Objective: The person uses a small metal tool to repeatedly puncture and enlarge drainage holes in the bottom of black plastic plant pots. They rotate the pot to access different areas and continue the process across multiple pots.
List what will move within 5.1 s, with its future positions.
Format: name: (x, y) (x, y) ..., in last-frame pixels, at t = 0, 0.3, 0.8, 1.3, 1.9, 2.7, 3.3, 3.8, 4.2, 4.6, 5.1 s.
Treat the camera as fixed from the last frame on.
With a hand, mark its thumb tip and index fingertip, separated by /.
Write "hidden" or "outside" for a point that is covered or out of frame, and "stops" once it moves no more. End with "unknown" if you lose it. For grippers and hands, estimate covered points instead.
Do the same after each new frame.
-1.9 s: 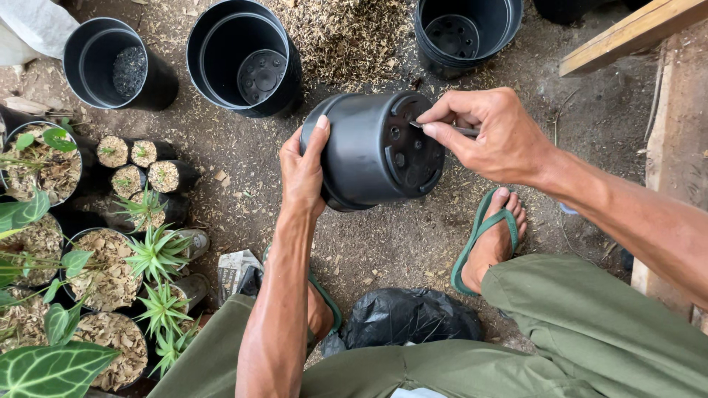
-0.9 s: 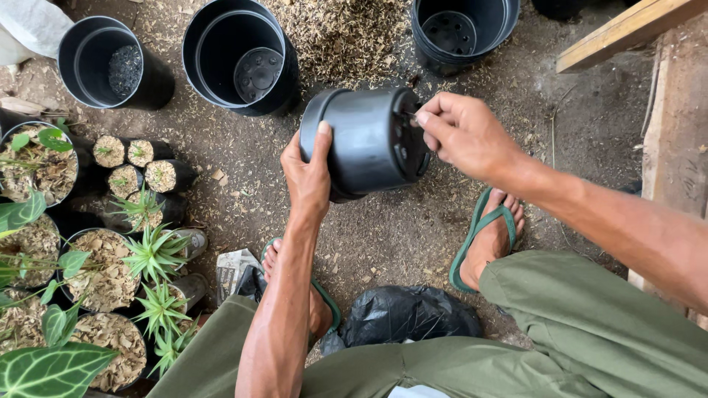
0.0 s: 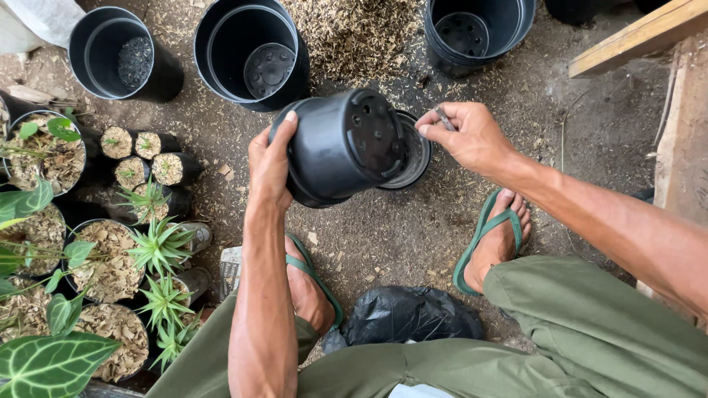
black plastic plant pot: (341, 146) (353, 147) (363, 149) (362, 148) (363, 152) (371, 132) (375, 152) (376, 150) (372, 136) (353, 131) (340, 131)
small metal tool: (445, 118) (468, 115) (474, 97) (472, 105) (468, 125) (477, 115) (458, 141) (454, 144) (462, 146) (433, 155) (462, 130)
left hand: (292, 117)/(303, 116) (295, 117)/(313, 119) (308, 113)/(325, 112) (311, 113)/(324, 109) (311, 113)/(325, 108) (314, 122)/(324, 111) (342, 126)/(350, 127) (337, 124)/(347, 123) (334, 127)/(341, 121) (339, 137)/(341, 137) (310, 117)/(314, 117)
right hand: (424, 131)/(422, 132) (438, 108)/(427, 98) (440, 113)/(438, 106) (449, 114)/(436, 102) (444, 128)/(442, 121) (443, 114)/(439, 106) (434, 147)/(431, 134) (433, 152)/(430, 139) (431, 150)/(427, 141) (418, 154)/(416, 160) (431, 129)/(431, 124)

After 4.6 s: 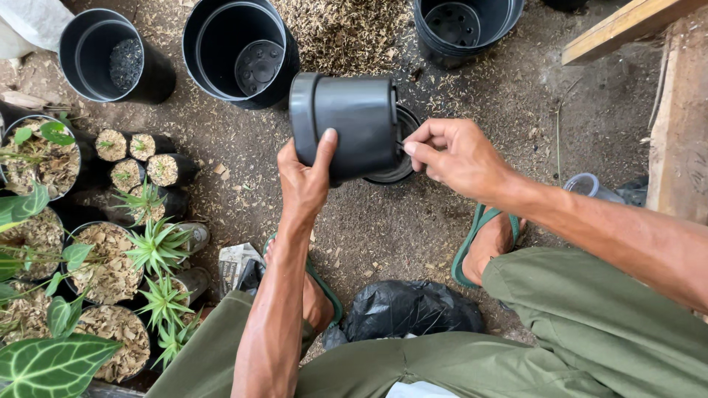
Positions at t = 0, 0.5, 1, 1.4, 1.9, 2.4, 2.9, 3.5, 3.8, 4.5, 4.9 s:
black plastic plant pot: (345, 127) (331, 128) (375, 151) (376, 152) (377, 153) (377, 150) (372, 155) (373, 160) (375, 158) (371, 137) (354, 127)
small metal tool: (426, 149) (453, 123) (468, 92) (464, 97) (461, 99) (461, 98) (456, 104) (466, 113) (453, 123) (454, 131) (445, 135)
left hand: (330, 133)/(333, 134) (300, 115)/(305, 115) (318, 109)/(338, 114) (320, 111)/(340, 114) (322, 111)/(341, 113) (321, 109)/(341, 114) (323, 112)/(339, 115) (323, 115)/(338, 117) (323, 115)/(338, 115) (323, 123)/(329, 114) (326, 134)/(325, 126)
right hand: (410, 149)/(409, 155) (423, 123)/(423, 118) (435, 110)/(431, 100) (443, 110)/(421, 102) (442, 115)/(419, 103) (440, 109)/(420, 99) (437, 116)/(420, 106) (439, 129)/(432, 119) (435, 135)/(428, 122) (422, 130)/(420, 125) (413, 133)/(411, 137)

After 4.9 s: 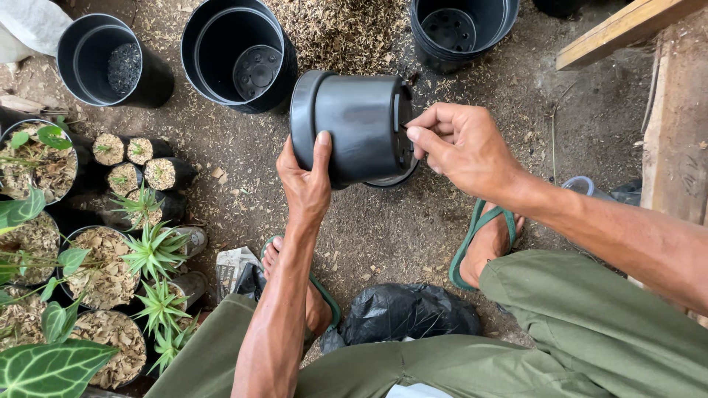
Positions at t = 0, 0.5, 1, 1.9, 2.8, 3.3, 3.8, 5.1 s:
black plastic plant pot: (352, 128) (360, 149) (359, 152) (369, 153) (358, 145) (363, 143) (358, 140) (368, 135)
small metal tool: (442, 136) (412, 132) (422, 116) (430, 95) (449, 100) (455, 90) (458, 99) (458, 120)
left hand: (324, 134)/(323, 127) (330, 135)/(331, 131) (320, 130)/(329, 124) (326, 147)/(338, 135) (292, 102)/(318, 108) (299, 97)/(321, 106) (302, 95)/(317, 106) (327, 143)/(332, 117)
right hand: (411, 134)/(409, 138) (409, 131)/(410, 143) (398, 130)/(402, 113) (404, 103)/(404, 113) (423, 104)/(416, 91) (426, 104)/(425, 96) (423, 108)/(419, 97) (430, 124)/(425, 114)

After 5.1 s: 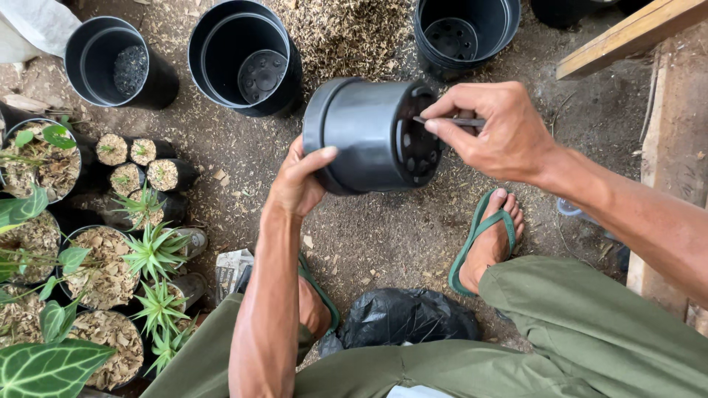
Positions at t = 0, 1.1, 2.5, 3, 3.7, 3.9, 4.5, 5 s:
black plastic plant pot: (371, 136) (359, 124) (363, 147) (365, 148) (361, 153) (361, 153) (369, 140) (375, 138)
small metal tool: (460, 122) (442, 161) (456, 99) (448, 108) (455, 115) (449, 122) (459, 125) (454, 126)
left hand: (329, 143)/(335, 118) (353, 152)/(353, 148) (304, 112)/(322, 111) (308, 110)/(324, 110) (312, 114)/(323, 113) (311, 114)/(322, 111) (317, 122)/(324, 114) (335, 132)/(348, 128)
right hand: (432, 125)/(428, 116) (414, 138)/(412, 144) (418, 112)/(417, 105) (427, 113)/(413, 102) (423, 127)/(427, 120) (428, 129)/(426, 119) (431, 127)/(427, 119) (430, 136)/(428, 125)

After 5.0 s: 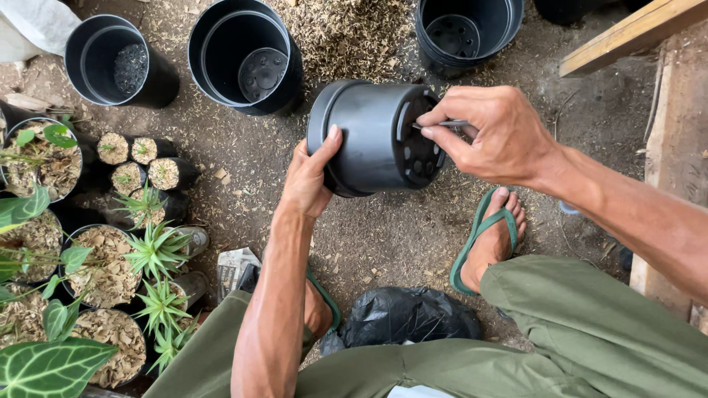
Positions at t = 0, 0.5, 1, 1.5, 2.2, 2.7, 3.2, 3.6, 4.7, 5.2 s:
black plastic plant pot: (375, 137) (372, 128) (355, 116) (366, 139) (375, 143) (377, 143) (371, 144) (372, 150) stops
small metal tool: (454, 124) (457, 135) (442, 134) (449, 118) (463, 88) (464, 92) (465, 93) (464, 101) (459, 124) (463, 130)
left hand: (335, 131)/(347, 127) (335, 136)/(344, 127) (343, 148)/(347, 144) (319, 136)/(339, 132) (319, 116)/(337, 114) (319, 114)/(338, 115) (319, 116)/(330, 116) (325, 116)/(335, 115) (324, 122)/(337, 118) (325, 122)/(335, 118)
right hand: (430, 134)/(427, 123) (424, 137)/(423, 129) (414, 132)/(415, 141) (421, 121)/(413, 118) (428, 105)/(428, 95) (429, 104)/(425, 95) (430, 105)/(423, 89) (437, 116)/(425, 106) (430, 129)/(436, 121) (429, 127)/(438, 121)

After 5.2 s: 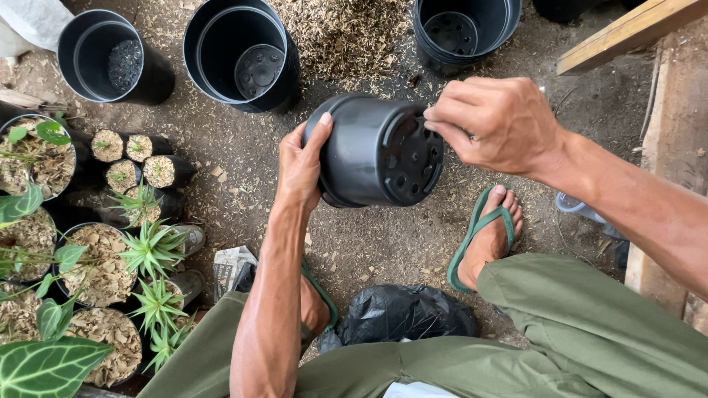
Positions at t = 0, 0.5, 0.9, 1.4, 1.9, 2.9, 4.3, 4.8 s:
black plastic plant pot: (374, 150) (376, 151) (380, 140) (388, 128) (380, 136) (361, 110) (375, 155) (326, 126)
small metal tool: (465, 129) (453, 122) (461, 127) (462, 121) (458, 133) (449, 142) (426, 121) (454, 113)
left hand: (325, 120)/(336, 117) (324, 119)/(335, 116) (323, 124)/(333, 120) (350, 153)/(354, 134) (340, 129)/(353, 123) (355, 143)/(360, 140) (350, 141)/(356, 132) (263, 108)/(283, 105)
right hand: (430, 127)/(439, 120) (430, 132)/(438, 124) (431, 125)/(435, 124) (435, 123)/(438, 121) (425, 137)/(432, 129) (426, 125)/(431, 137) (418, 130)/(426, 128) (428, 124)/(422, 119)

